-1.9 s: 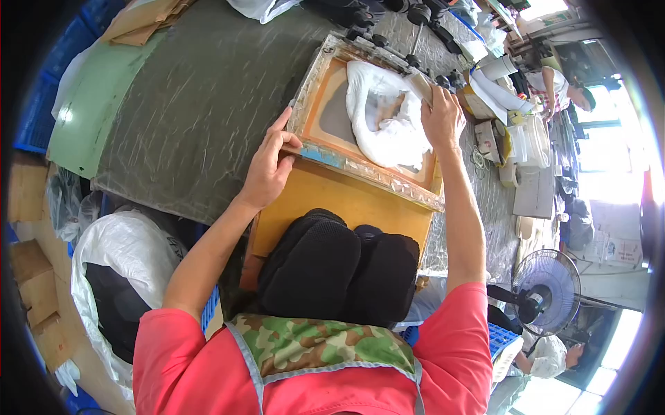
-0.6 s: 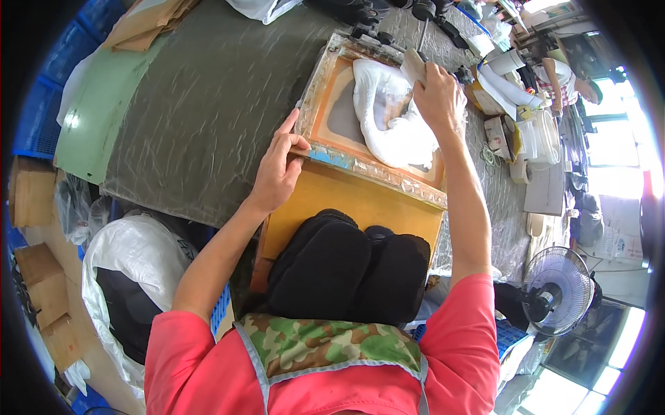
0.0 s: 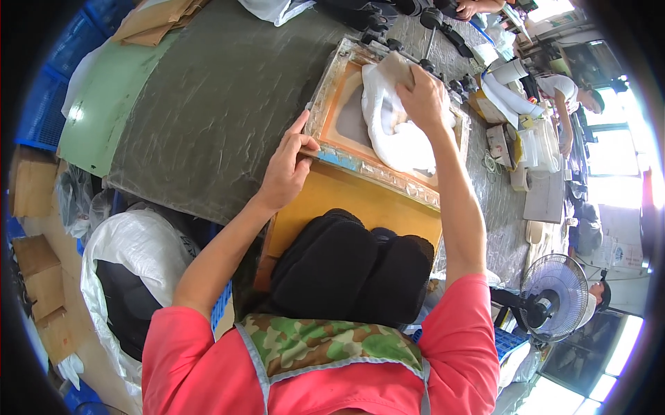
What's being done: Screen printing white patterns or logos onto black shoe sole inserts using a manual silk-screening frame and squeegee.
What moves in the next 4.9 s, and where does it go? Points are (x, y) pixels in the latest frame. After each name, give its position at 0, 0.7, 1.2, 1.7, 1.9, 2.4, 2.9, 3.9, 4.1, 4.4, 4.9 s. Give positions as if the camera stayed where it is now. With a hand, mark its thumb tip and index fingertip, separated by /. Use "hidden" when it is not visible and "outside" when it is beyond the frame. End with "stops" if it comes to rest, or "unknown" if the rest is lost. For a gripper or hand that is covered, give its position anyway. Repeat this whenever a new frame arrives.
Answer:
wooden-handled squeegee: (396, 73) (378, 111) (390, 101) (369, 96) (393, 123) (399, 124) (428, 142) (413, 133) (439, 97) (421, 145) (453, 158)
right hand: (400, 87)/(406, 75) (385, 117)/(381, 100) (393, 115)/(393, 102) (378, 105)/(373, 98) (402, 124)/(399, 109) (412, 126)/(407, 114) (440, 143)/(435, 131) (417, 140)/(417, 127) (431, 107)/(433, 96) (429, 148)/(431, 138) (461, 157)/(466, 151)

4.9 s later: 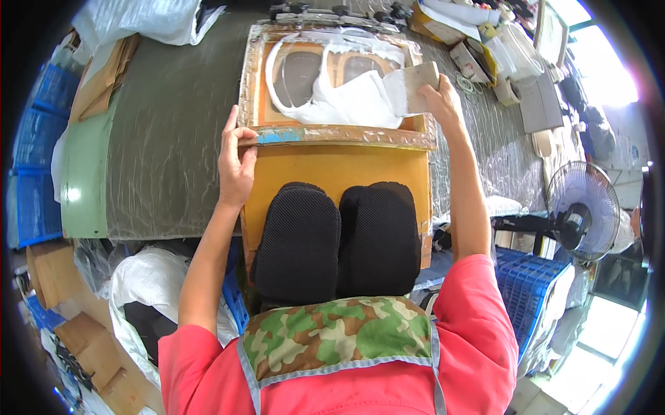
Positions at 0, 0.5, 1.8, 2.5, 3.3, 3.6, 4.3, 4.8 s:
wooden-handled squeegee: (412, 89) (422, 101) stops
black mesh fabric piece: hidden hidden hidden (503, 251) (332, 86) (300, 93) (281, 107) (281, 109)
left hand: (251, 147)/(253, 134) (233, 137)/(235, 128) (205, 124)/(203, 121) (262, 101)/(265, 101) (258, 93)/(271, 90) (269, 92)/(263, 80) (269, 93)/(261, 86) (261, 93)/(263, 75)
right hand: (423, 86)/(430, 79) (505, 208)/(505, 202) (408, 220)/(406, 220) (528, 247)/(525, 243) (327, 47)/(331, 37) (289, 48)/(291, 43) (278, 89)/(271, 85) (270, 93)/(266, 89)

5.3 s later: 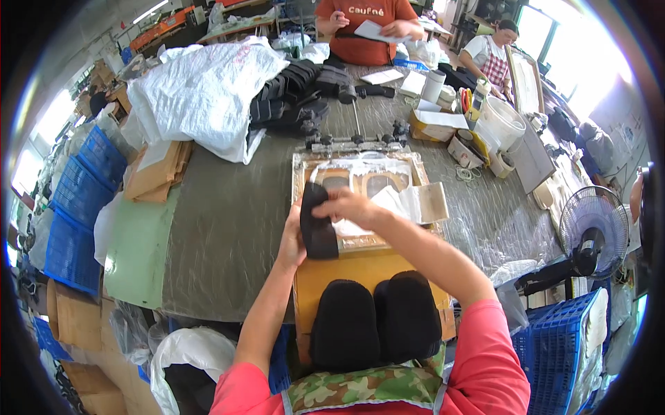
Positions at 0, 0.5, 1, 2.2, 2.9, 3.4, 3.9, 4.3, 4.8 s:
black mesh fabric piece: (317, 223) (434, 160) (401, 151) (392, 172) (391, 165) (387, 166) (370, 170) (385, 168) (391, 158)
left hand: (304, 211)/(313, 193) (307, 237)/(317, 222) (302, 239)/(311, 228) stops
right hand: (318, 208)/(315, 207) (434, 154)/(431, 150) (409, 155)/(403, 154) (387, 157)/(388, 158) (381, 160)/(385, 156) (376, 163)/(377, 156) (369, 164)/(367, 153) (383, 170)/(373, 158) (388, 161)/(383, 152)

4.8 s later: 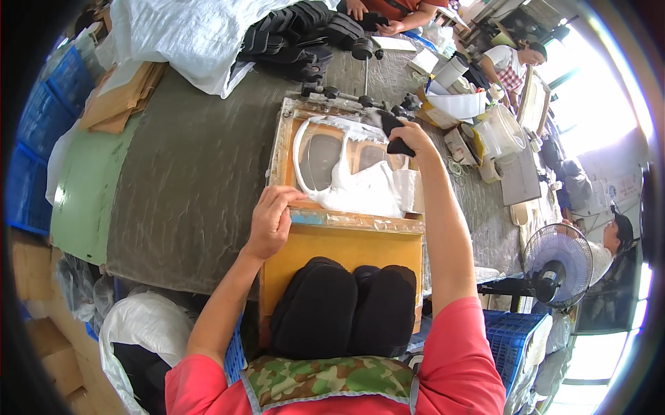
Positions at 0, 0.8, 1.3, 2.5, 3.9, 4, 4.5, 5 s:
black mesh fabric piece: (395, 134) (363, 133) (359, 130) (473, 311) hidden hidden hidden hidden
left hand: (283, 208)/(301, 197) (283, 208)/(298, 197) (284, 208)/(299, 198) (269, 199)/(269, 173) (247, 197)/(237, 163) (246, 198)/(236, 164) (260, 193)/(271, 165) (273, 190)/(293, 180)
right hand: (392, 137)/(387, 125) (365, 125)/(359, 114) (354, 129)/(352, 122) (471, 306)/(467, 297) (399, 295)/(404, 290) (398, 300)/(403, 294) (450, 313)/(452, 312) (451, 315)/(452, 314)

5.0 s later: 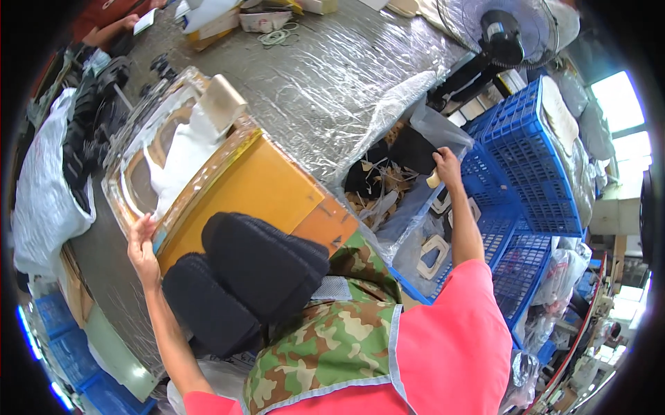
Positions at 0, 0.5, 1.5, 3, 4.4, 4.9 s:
black mesh fabric piece: (414, 151) (443, 120) (146, 215) (141, 199) (139, 221) (217, 55)
scrap of tan tape: (433, 179) (431, 164) (296, 86) hidden hidden hidden
left hand: (146, 234)/(146, 214) (138, 233)/(136, 214) (131, 235)/(125, 222) (120, 237)/(113, 220) (127, 233)/(126, 225) (132, 233)/(123, 223)
right hand: (436, 153)/(438, 151) (450, 145)/(454, 142) (304, 87)/(307, 94) (135, 191)/(139, 191) (127, 213)/(126, 209) (205, 49)/(209, 46)

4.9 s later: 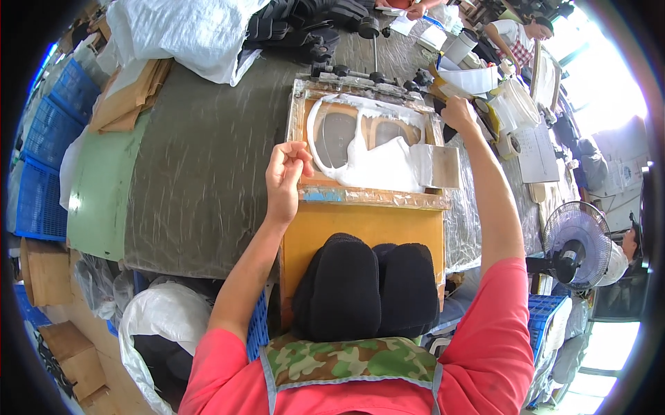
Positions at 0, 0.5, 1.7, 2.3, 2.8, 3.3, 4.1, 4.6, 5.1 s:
black mesh fabric piece: (446, 122) (404, 117) (386, 120) (338, 90) (357, 95) (373, 99) (391, 128) (407, 116) (344, 143)
left hand: (299, 161)/(303, 147) (301, 164)/(306, 148) (305, 165)/(314, 147) (304, 168)/(314, 148) (302, 171)/(314, 148) (295, 180)/(313, 151) (297, 178)/(314, 152) (301, 177)/(317, 152) (303, 155)/(319, 147)
right hand: (446, 110)/(446, 109) (404, 105)/(404, 105) (384, 105)/(380, 96) (348, 107)/(346, 102) (357, 110)/(357, 107) (351, 115)/(352, 108) (383, 108)/(383, 105) (402, 108)/(399, 105) (340, 138)/(326, 136)

